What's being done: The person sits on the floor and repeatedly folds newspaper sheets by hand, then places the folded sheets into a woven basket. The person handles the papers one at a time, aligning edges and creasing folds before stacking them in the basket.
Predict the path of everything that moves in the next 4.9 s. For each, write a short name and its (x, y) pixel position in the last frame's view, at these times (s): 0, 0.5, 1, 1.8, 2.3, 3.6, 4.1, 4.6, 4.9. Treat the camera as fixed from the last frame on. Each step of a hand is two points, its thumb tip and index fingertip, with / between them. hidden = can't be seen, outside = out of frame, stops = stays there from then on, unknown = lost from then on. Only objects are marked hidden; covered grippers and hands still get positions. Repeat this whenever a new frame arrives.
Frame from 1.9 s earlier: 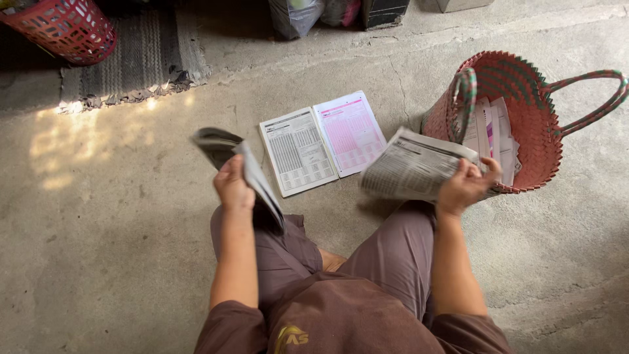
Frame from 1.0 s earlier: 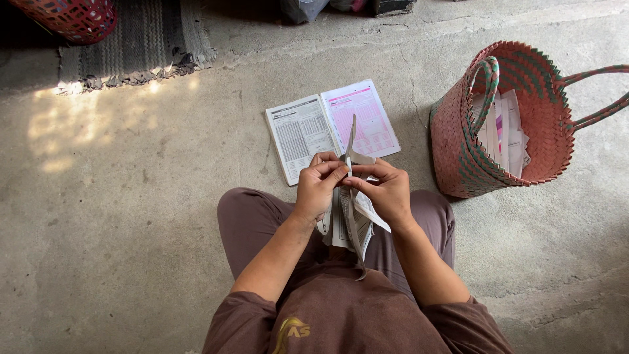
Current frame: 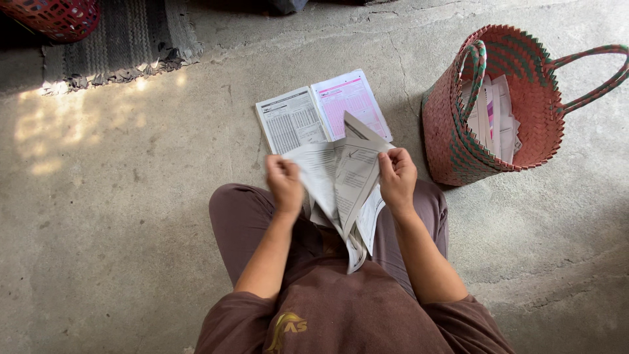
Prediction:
bunch of newsprint sheets with answer grid: (342, 187) (345, 193) (410, 139) (415, 134) (300, 187) (304, 188) (382, 138) (326, 182) (364, 156)
left hand: (289, 158)/(289, 161) (269, 155)/(262, 153) (228, 163)/(229, 166) (288, 147)/(283, 152) (303, 172)/(302, 160) (231, 183)/(233, 185) (258, 166)/(241, 159) (282, 171)/(266, 145) (301, 166)/(289, 137)
right hand: (383, 152)/(383, 159) (417, 131)/(421, 131) (473, 125)/(477, 115) (373, 146)/(369, 139) (307, 164)/(306, 160) (342, 138)/(348, 130) (376, 131)/(367, 129) (317, 153)/(321, 153) (376, 133)/(374, 129)

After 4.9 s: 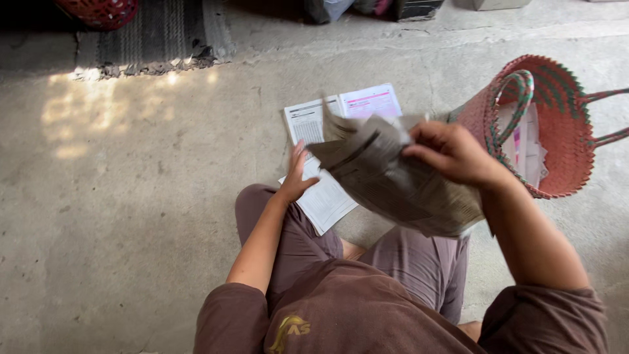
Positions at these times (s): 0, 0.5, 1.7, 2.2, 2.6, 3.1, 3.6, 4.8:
bunch of newsprint sheets with answer grid: (398, 177) (434, 172) (478, 186) (540, 160) (502, 117) (498, 124) (514, 149) (514, 149)
bunch of newsprint sheets with oval print: (322, 200) (322, 200) (322, 200) (322, 200) (322, 200) (332, 170) (357, 154) (368, 181)
left hand: (322, 176)/(313, 146) (390, 182)/(390, 175) (410, 218)/(406, 186) (445, 188)/(452, 159) (335, 150)/(336, 132) (284, 185)/(271, 181) (323, 175)/(318, 164) (322, 161)/(337, 164)
right hand: (410, 154)/(408, 150) (478, 154)/(510, 133) (485, 225)/(521, 218) (559, 185)/(570, 182) (518, 121)/(544, 118) (479, 159)/(485, 139) (392, 185)/(406, 167) (390, 181)/(389, 179)

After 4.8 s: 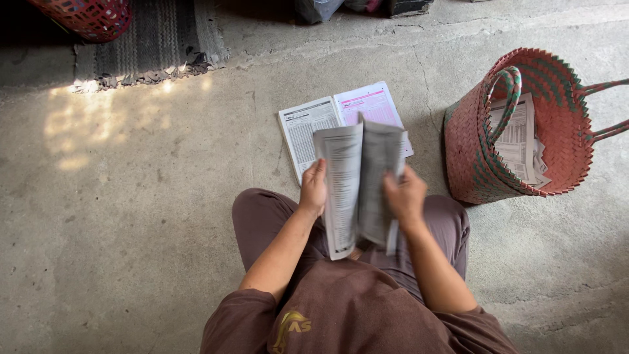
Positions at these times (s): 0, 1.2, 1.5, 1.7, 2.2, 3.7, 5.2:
bunch of newsprint sheets with oval print: (356, 185) (374, 125) (372, 115) (381, 118) (377, 156) (335, 144) (373, 135)
left hand: (320, 161)/(336, 162) (384, 163)/(365, 113) (369, 153)/(366, 106) (386, 161)/(382, 111) (382, 147)/(378, 111) (364, 138)/(360, 119) (379, 149)/(381, 126)
right hand: (389, 177)/(388, 175) (387, 136)/(373, 133) (365, 148)/(372, 136) (374, 145)/(378, 130) (381, 134)/(383, 124) (379, 132)/(374, 130) (380, 138)/(388, 120)

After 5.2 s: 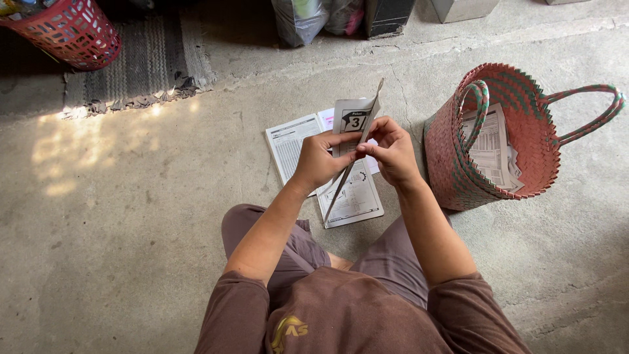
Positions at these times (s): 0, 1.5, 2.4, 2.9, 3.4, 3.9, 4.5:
bunch of newsprint sheets with oval print: (354, 143) (275, 154) (362, 144) (427, 129) (480, 142) (470, 139) (485, 148)
bunch of newsprint sheets with diagrams: (348, 189) (348, 189) (348, 189) (348, 189) (348, 189) (336, 170) (356, 177)
left hand: (361, 156)/(362, 135) (222, 142)/(226, 141) (341, 133)/(340, 106) (412, 116)/(394, 70) (331, 161)/(329, 152) (330, 200)/(300, 181) (346, 197)/(344, 181)
right hand: (362, 147)/(368, 130) (474, 125)/(468, 131) (415, 157)/(436, 112) (473, 150)/(489, 123) (507, 145)/(516, 144) (484, 143)/(493, 137) (346, 181)/(365, 164)

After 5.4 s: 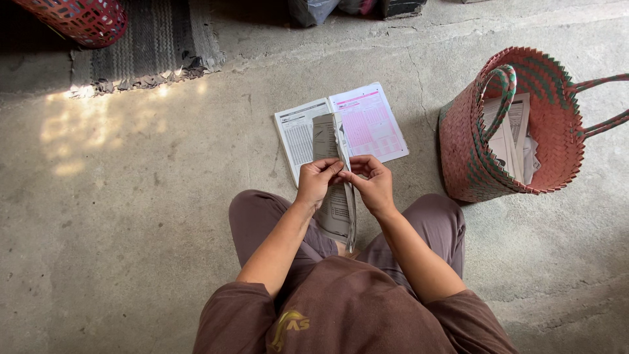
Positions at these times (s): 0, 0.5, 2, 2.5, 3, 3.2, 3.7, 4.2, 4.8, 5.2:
bunch of newsprint sheets with diagrams: (337, 182) (352, 172) (357, 187) (358, 185) (268, 148) (271, 164) (352, 169) (350, 171) stops
left hand: (340, 163)/(343, 161) (321, 163)/(330, 160) (350, 165)/(356, 166) (359, 164)/(364, 165) (222, 143)/(228, 144) (271, 145)/(273, 147) (336, 145)/(335, 147) (340, 151)/(338, 153) (346, 153)/(349, 153) (347, 151)/(351, 151)
right hand: (344, 172)/(348, 161) (371, 160)/(370, 151) (345, 184)/(357, 155) (356, 168)/(365, 150) (476, 132)/(468, 136) (445, 142)/(459, 129) (374, 140)/(378, 131) (362, 148)/(362, 139) (348, 164)/(355, 145) (350, 160)/(357, 142)

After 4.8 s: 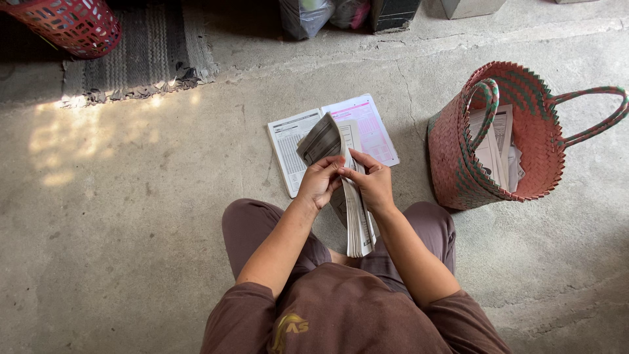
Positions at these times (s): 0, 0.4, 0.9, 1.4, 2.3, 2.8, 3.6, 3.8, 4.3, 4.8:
bunch of newsprint sheets with diagrams: (344, 182) (345, 179) (409, 162) (346, 155) (342, 170) (343, 159) (337, 163) (339, 165) (347, 163) (350, 151)
left hand: (339, 160)/(342, 160) (339, 157)/(343, 158) (240, 144)/(249, 144) (334, 143)/(333, 144) (334, 146)/(337, 146) (265, 144)/(269, 146) (332, 146)/(333, 146) (334, 146)/(336, 146) (333, 154)/(340, 143) (347, 153)/(345, 139)
right hand: (341, 170)/(347, 151) (343, 166)/(349, 149) (445, 140)/(443, 140) (354, 144)/(352, 131) (339, 157)/(347, 144) (415, 135)/(411, 137) (337, 156)/(341, 143) (339, 158)/(342, 148) (353, 145)/(351, 145) (351, 148)/(349, 141)

